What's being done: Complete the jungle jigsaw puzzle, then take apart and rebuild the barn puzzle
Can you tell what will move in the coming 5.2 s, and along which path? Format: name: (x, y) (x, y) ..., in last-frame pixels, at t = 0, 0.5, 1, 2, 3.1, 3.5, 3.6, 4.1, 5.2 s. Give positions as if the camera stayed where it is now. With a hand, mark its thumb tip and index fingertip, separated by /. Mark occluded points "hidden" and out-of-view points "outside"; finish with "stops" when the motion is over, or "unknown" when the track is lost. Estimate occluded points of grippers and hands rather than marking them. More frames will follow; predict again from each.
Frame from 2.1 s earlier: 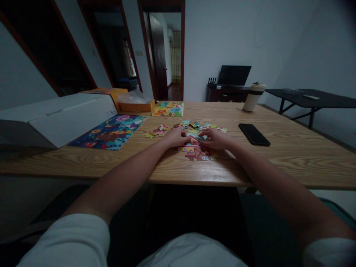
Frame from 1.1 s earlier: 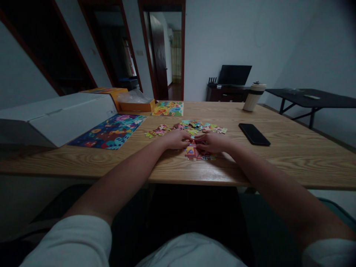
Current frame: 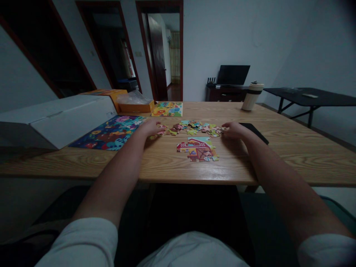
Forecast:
red and orange puzzle piece: hidden hidden hidden (172, 120) (184, 141) (184, 144) (184, 146) (189, 150) (188, 151)
right hand: (224, 133)/(223, 128) (225, 134)/(222, 130) (223, 134)/(222, 129) (222, 134)/(221, 129) (198, 158)/(191, 147) (200, 157)/(193, 145) (200, 157)/(194, 144) stops

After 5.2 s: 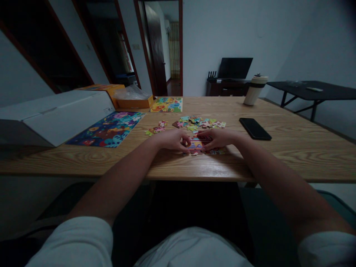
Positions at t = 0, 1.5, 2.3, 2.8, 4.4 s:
left hand: (191, 154)/(189, 147) (181, 140)/(183, 133) (175, 127)/(175, 124) (160, 123)/(160, 120) (160, 134)/(155, 130)
right hand: (202, 151)/(195, 139) (220, 131)/(220, 125) (221, 128)/(224, 124) stops

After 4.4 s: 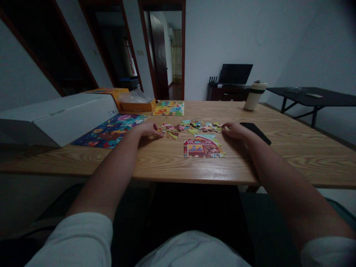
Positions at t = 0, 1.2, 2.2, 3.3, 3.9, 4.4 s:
left hand: (162, 137)/(157, 133) (157, 135)/(162, 123) (195, 151)/(201, 147) (200, 156)/(202, 141) stops
right hand: (222, 130)/(222, 128) (222, 131)/(222, 128) (207, 157)/(204, 152) (202, 153)/(204, 148) (201, 151)/(210, 151) (201, 152)/(211, 151)

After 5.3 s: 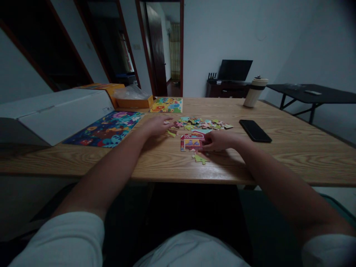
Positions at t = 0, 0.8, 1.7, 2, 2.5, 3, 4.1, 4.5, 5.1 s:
pale green patterned puzzle piece: hidden hidden (222, 126) (220, 126) (208, 144) (216, 156) (240, 142) stops
left hand: (174, 125)/(174, 121) (162, 126)/(161, 122) unknown
right hand: (199, 151)/(209, 148) (221, 124)/(222, 124) (221, 132)/(222, 121) (219, 130)/(217, 119) (214, 149)/(203, 137) (220, 163)/(212, 156) (233, 139)/(229, 132) (224, 133)/(222, 126) (223, 131)/(227, 130)

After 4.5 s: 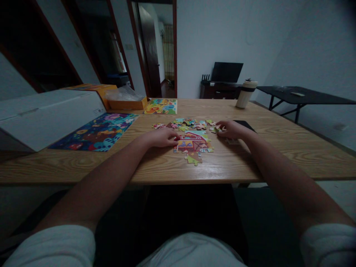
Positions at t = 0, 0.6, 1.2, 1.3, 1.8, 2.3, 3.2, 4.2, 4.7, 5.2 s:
left hand: (179, 144)/(180, 143) (178, 144)/(179, 142) (180, 145)/(180, 144) (180, 146)/(180, 145) (180, 147)/(182, 143) (175, 135)/(177, 133) (179, 129)/(182, 129) (179, 137)/(182, 135) (182, 140)/(183, 139) (183, 143)/(184, 141)
right hand: (218, 134)/(216, 127) (218, 132)/(221, 130) (213, 128)/(218, 124) (210, 128)/(212, 122) (205, 124)/(206, 118) unknown

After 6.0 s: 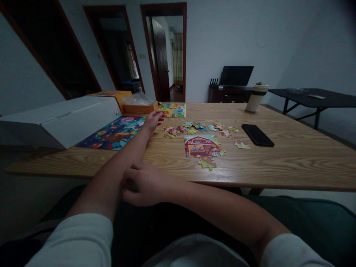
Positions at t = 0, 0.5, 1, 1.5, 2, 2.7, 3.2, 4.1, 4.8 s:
teal puzzle piece: hidden hidden hidden hidden hidden (188, 124) (188, 123) (183, 122) (175, 123)
left hand: (162, 114)/(164, 113) (176, 136)/(174, 133) (175, 135)/(174, 134) (175, 134)/(175, 133) (175, 135)/(175, 133) (177, 135)/(181, 131) (186, 127)/(187, 121) (183, 117)/(182, 118) (173, 118)/(174, 116)
right hand: (122, 193)/(126, 185) (207, 136)/(203, 132) (197, 128)/(198, 124) (202, 128)/(208, 126) (206, 129)/(204, 123) (207, 128)/(202, 128) (206, 130)/(207, 127) (199, 124)/(199, 121) (206, 124)/(199, 120)

